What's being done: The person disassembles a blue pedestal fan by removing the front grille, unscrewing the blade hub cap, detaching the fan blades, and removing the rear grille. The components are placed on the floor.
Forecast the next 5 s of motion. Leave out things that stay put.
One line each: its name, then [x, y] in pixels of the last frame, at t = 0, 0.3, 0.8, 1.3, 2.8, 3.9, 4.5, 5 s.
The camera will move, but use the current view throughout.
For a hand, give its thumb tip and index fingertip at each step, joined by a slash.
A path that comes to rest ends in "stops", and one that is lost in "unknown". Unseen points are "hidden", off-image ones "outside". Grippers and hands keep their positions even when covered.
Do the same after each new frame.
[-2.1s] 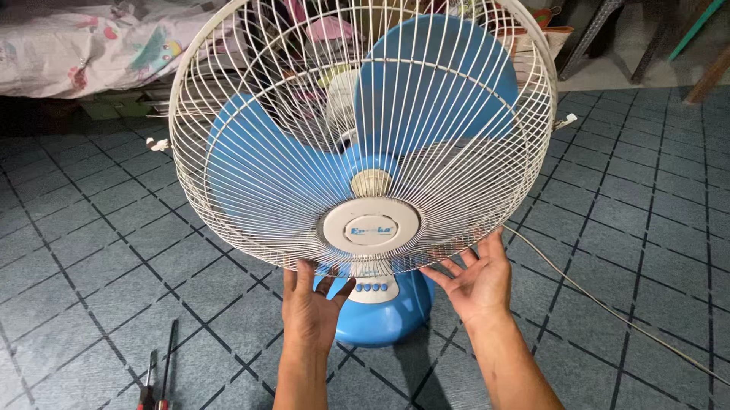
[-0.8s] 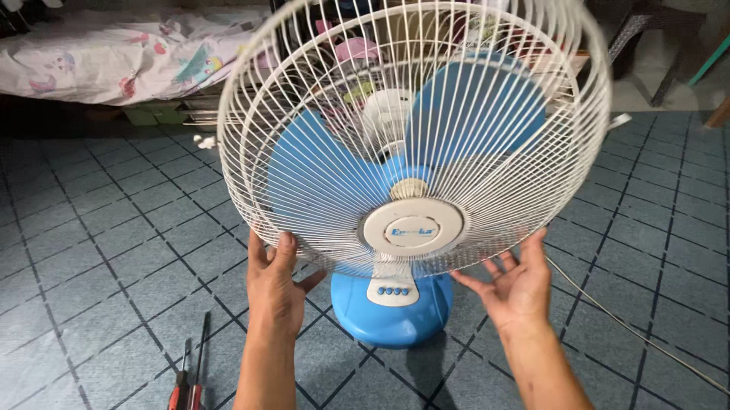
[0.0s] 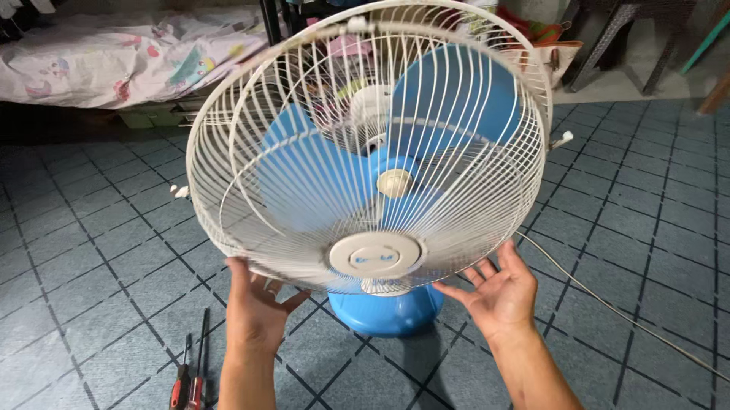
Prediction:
white wire front fan grille: [367, 182] [373, 219] [347, 236] [223, 273] outside outside [100, 320] [100, 320]
left hand: [227, 254]/[249, 241] [201, 271]/[238, 254] [180, 276]/[225, 269] [17, 327]/[111, 303] outside outside [106, 376]/[87, 371] [231, 303]/[215, 280]
right hand: [512, 238]/[489, 228] [516, 243]/[480, 241] [497, 250]/[461, 248] [389, 265]/[364, 269] [138, 364]/[143, 328] outside/[144, 389] [150, 379]/[148, 344] [270, 329]/[272, 289]

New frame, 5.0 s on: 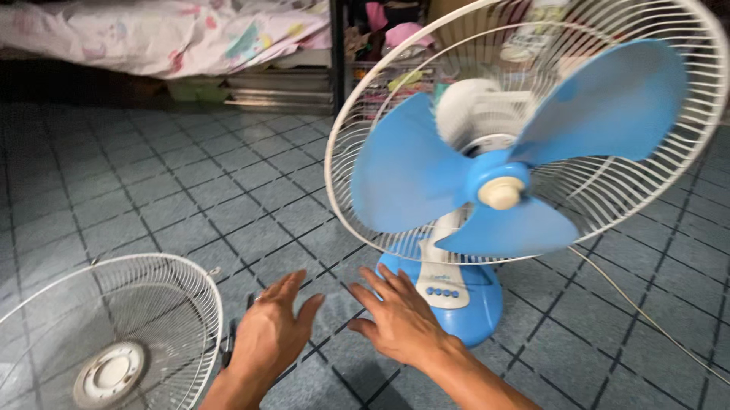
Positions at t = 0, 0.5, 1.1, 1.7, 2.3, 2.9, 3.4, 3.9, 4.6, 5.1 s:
cream blade hub cap: [501, 192] [501, 192] [501, 192] [520, 200] [517, 206] [515, 198] [523, 197] [514, 202] stops
blue three-blade fan propeller: [497, 173] [497, 173] [497, 173] [478, 185] [470, 189] [473, 184] [478, 182] [475, 185] stops
left hand: [317, 297]/[299, 271] [422, 282]/[396, 252] [487, 238]/[465, 220] [468, 225]/[486, 215] [450, 216]/[483, 217] [461, 211]/[497, 204] [466, 211]/[504, 202] [461, 213]/[501, 207] [454, 214]/[493, 207] [449, 206]/[486, 196]
right hand: [352, 329]/[353, 286] [431, 316]/[437, 272] [516, 240]/[541, 214] [505, 212]/[531, 207] [495, 219]/[530, 209] [497, 207]/[528, 209] [505, 208]/[535, 205] [498, 207]/[526, 210] [493, 210]/[525, 214] [494, 210]/[520, 209]

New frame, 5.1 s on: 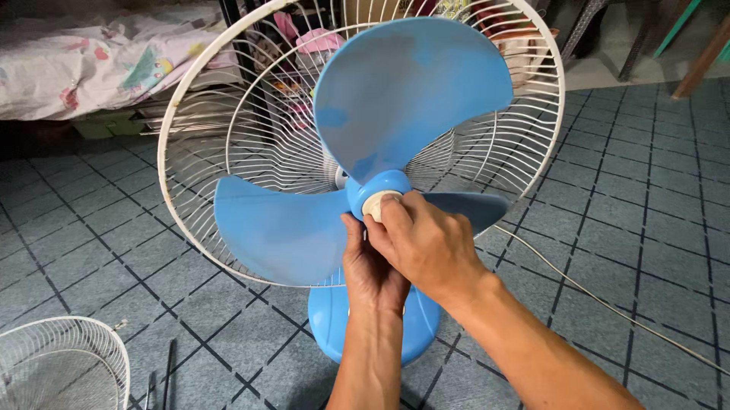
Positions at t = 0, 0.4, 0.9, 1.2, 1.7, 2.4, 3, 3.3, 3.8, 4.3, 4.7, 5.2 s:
right hand: [369, 216]/[391, 211] [371, 212]/[393, 202] [369, 221]/[397, 204] [380, 219]/[395, 206] [380, 226]/[389, 208] [382, 228]/[396, 211] [383, 227]/[396, 205] [376, 227]/[400, 204] stops

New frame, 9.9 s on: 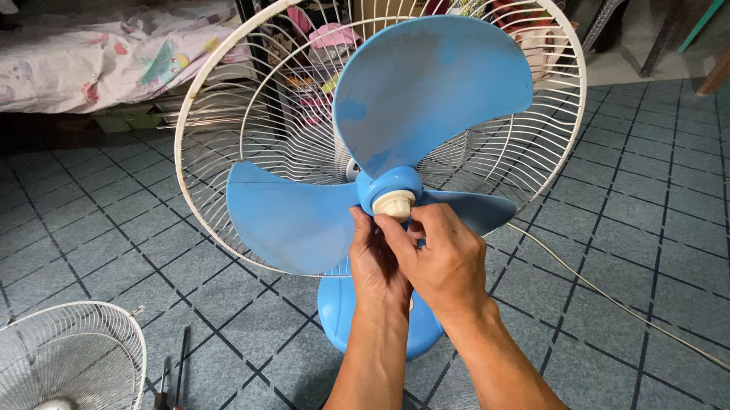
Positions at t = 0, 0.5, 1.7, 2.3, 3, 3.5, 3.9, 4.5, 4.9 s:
cream blade hub cap: [394, 206] [392, 207] [393, 236] [326, 293] [241, 327] [247, 333] stops
left hand: [349, 208]/[385, 196] [349, 212]/[380, 199] [355, 231]/[388, 223] [292, 288]/[301, 288] [235, 323]/[232, 323] [225, 327]/[222, 326] [243, 320]/[239, 326] [270, 306]/[262, 302] [329, 291]/[324, 286]
right hand: [380, 217]/[408, 213] [378, 226]/[409, 205] [388, 245]/[408, 235] [324, 300]/[334, 283] [245, 334]/[242, 320] [251, 334]/[248, 320] [263, 335]/[266, 310] [276, 327]/[281, 296] [337, 310]/[342, 280]

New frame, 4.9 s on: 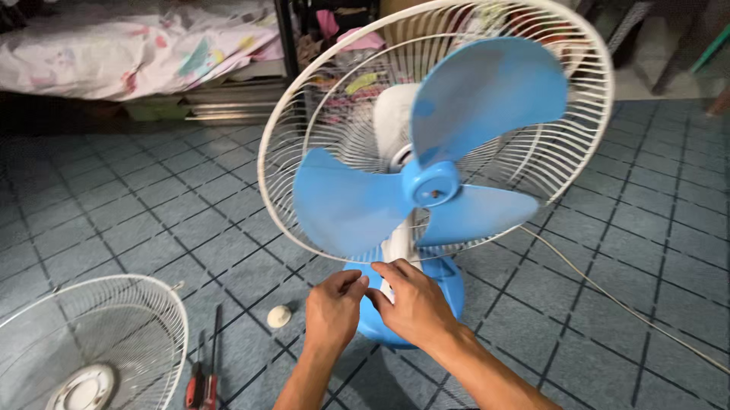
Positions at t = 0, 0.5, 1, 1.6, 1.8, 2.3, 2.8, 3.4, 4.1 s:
left hand: [362, 278]/[356, 274] [414, 230]/[416, 228] [419, 208]/[416, 202] [424, 190]/[401, 165] [425, 181]/[406, 166] [433, 167]/[418, 168] [429, 167]/[414, 175] [432, 173]/[407, 180] [446, 166]/[424, 158]
right hand: [371, 295]/[375, 268] [429, 238]/[441, 213] [443, 220]/[459, 188] [434, 198]/[452, 153] [435, 200]/[449, 159] [441, 197]/[451, 159] [435, 197]/[450, 163] [448, 195]/[458, 151] [440, 200]/[448, 156]

